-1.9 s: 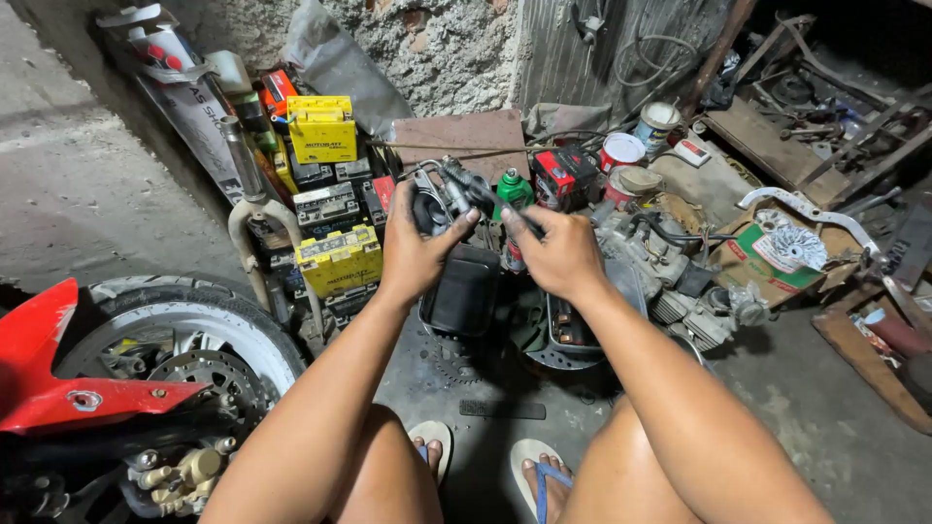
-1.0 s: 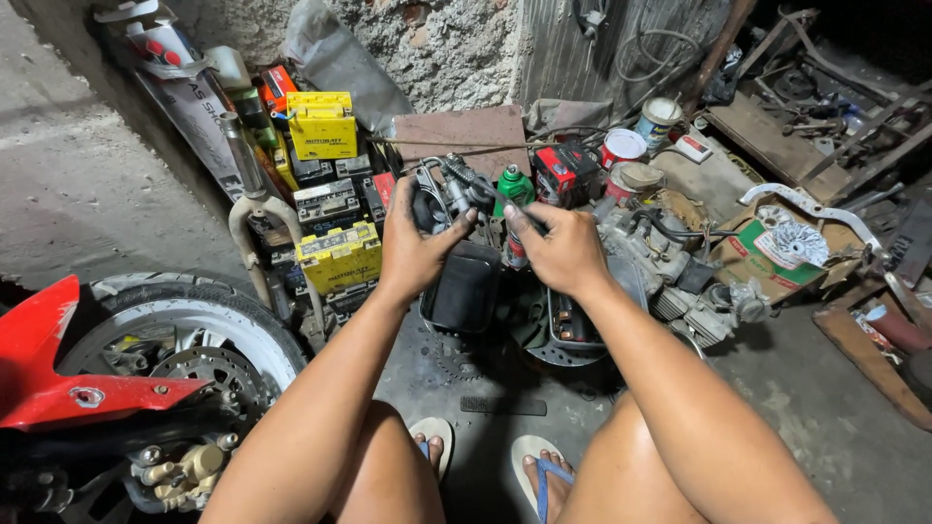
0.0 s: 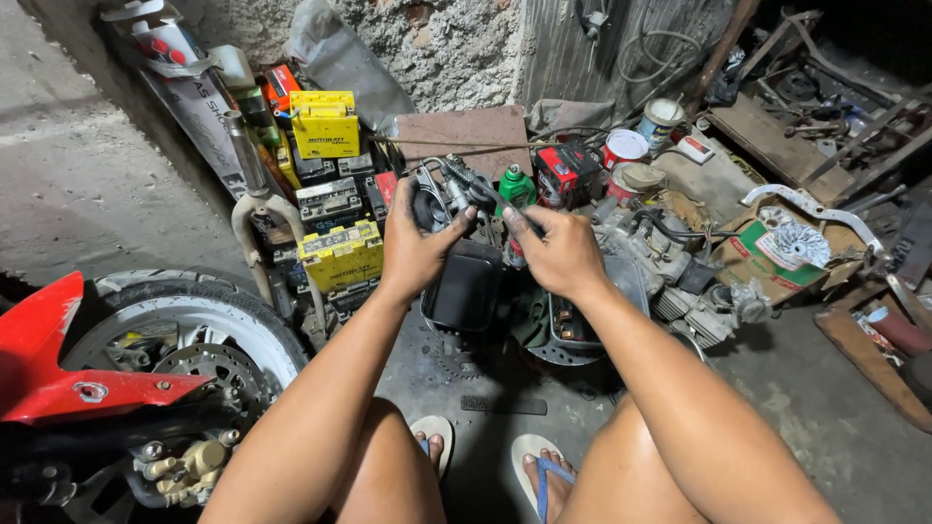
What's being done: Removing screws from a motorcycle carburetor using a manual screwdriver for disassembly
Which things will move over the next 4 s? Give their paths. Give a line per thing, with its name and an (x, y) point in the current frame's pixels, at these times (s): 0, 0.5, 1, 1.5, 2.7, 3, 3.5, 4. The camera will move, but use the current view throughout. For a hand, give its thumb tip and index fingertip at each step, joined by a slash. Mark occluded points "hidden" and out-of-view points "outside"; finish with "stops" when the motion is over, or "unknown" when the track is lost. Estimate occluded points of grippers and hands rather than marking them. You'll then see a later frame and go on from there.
silver motorcycle carburetor: (444, 194) (445, 194) (446, 195) (438, 195) (439, 199) (433, 194) (430, 194) (425, 194)
left hand: (478, 213)/(432, 190) (477, 213)/(434, 189) (478, 214)/(433, 192) (464, 210)/(421, 191) (473, 210)/(432, 189) (455, 208)/(411, 191) (454, 203)/(412, 187) (451, 201)/(411, 187)

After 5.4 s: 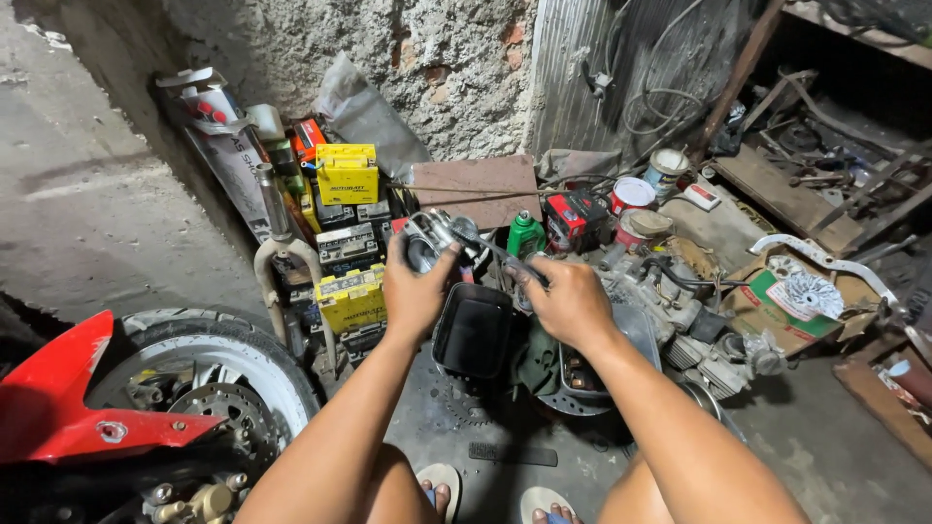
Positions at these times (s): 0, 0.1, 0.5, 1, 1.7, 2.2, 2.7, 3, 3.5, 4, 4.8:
silver motorcycle carburetor: (438, 243) (427, 241) (431, 238) (440, 239) (443, 235) (456, 238) (462, 249) (464, 249) (441, 236) stops
dark toothbrush-style cleaning brush: (501, 253) (499, 258) (502, 253) (504, 251) (523, 250) (535, 249) (538, 265) (535, 269) (521, 331) (517, 328) (522, 246)
left hand: (456, 248)/(419, 239) (445, 243)/(409, 238) (446, 236)/(414, 234) (451, 241)/(426, 241) (456, 242)/(427, 235) (475, 259)/(435, 237) (481, 280)/(450, 237) (480, 281)/(452, 234) (445, 241)/(418, 235) (435, 229)/(420, 236) (418, 222)/(427, 241)
right hand: (519, 280)/(528, 286) (523, 277)/(527, 289) (519, 277)/(526, 279) (528, 273)/(528, 273) (547, 268)/(546, 274) (556, 268)/(563, 265) (558, 276)/(565, 268) (556, 281)/(562, 298) (535, 338)/(538, 321) (538, 327)/(539, 321) (542, 267)/(538, 269)

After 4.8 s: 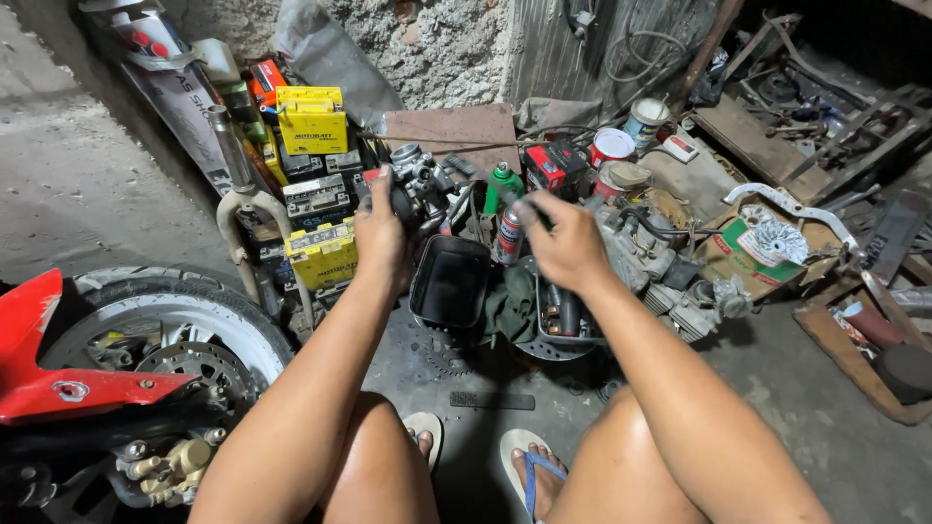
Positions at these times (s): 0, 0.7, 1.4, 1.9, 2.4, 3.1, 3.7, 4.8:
silver motorcycle carburetor: (415, 180) (419, 186) (422, 189) (429, 194) (424, 187) (429, 189) stops

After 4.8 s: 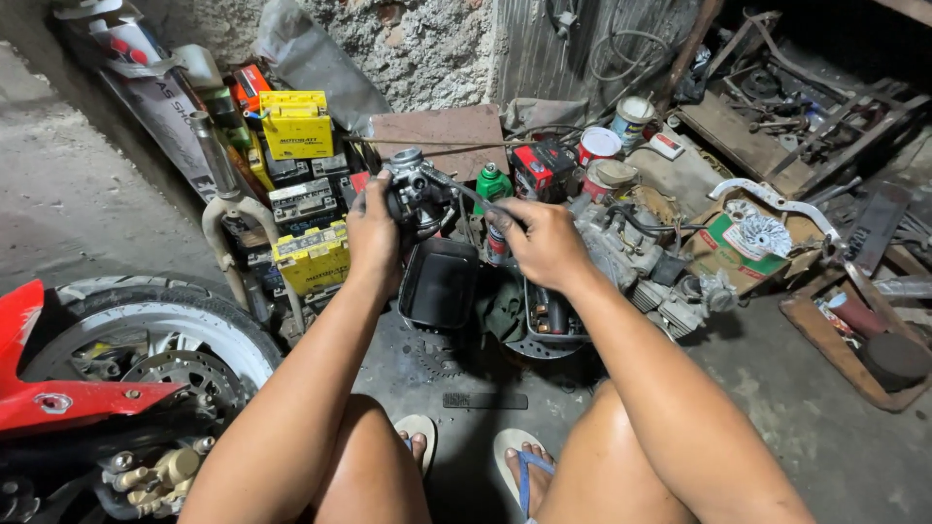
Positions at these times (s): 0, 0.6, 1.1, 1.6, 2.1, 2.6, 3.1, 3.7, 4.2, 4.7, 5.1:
left hand: (389, 167)/(394, 180) (392, 163)/(398, 179) (390, 167)/(391, 181) (388, 175)/(382, 184) (392, 177)/(382, 187) (400, 175)/(393, 185) (384, 179)/(382, 192) (389, 183)/(386, 197) (391, 181)/(383, 193) (394, 182)/(387, 192) (393, 184)/(380, 195)

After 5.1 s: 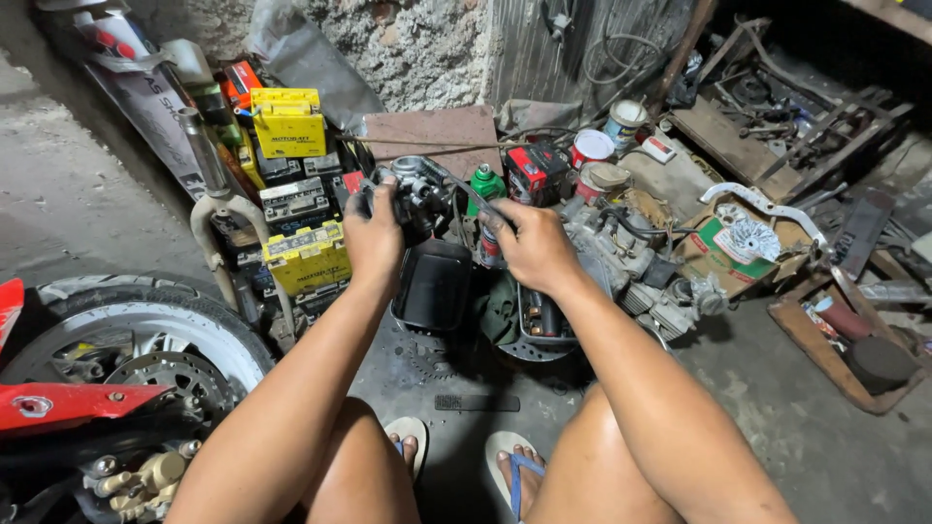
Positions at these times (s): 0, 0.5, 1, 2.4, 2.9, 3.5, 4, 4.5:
left hand: (386, 184)/(373, 196) (389, 183)/(374, 195) (398, 184)/(384, 189) (407, 181)/(392, 188) (386, 185)/(382, 196) (398, 181)/(394, 194) stops

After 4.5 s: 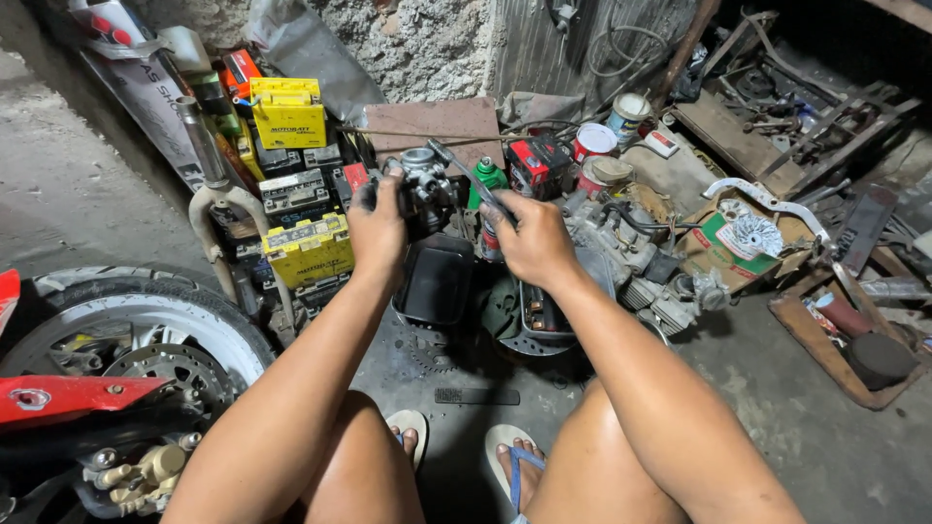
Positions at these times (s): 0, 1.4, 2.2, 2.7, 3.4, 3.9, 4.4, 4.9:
silver motorcycle carburetor: (419, 186) (410, 182) (417, 191) (411, 186) (388, 178) (380, 180) (388, 181) (391, 172)
dark toothbrush-style cleaning brush: (475, 182) (472, 189) (469, 190) (469, 192) (455, 190) (459, 186) (468, 173) (516, 207)
left hand: (396, 175)/(392, 187) (389, 164)/(387, 178) (399, 170)/(395, 180) (384, 174)/(382, 185) (359, 171)/(338, 181) (368, 177)/(344, 180) (348, 162)/(377, 176) (336, 157)/(381, 168)
right hand: (489, 210)/(484, 205) (487, 216)/(483, 204) (477, 215)/(474, 213) (481, 215)/(474, 207) (470, 212)/(465, 204) (479, 203)/(474, 200) (483, 193)/(479, 191) (500, 207)/(500, 203)

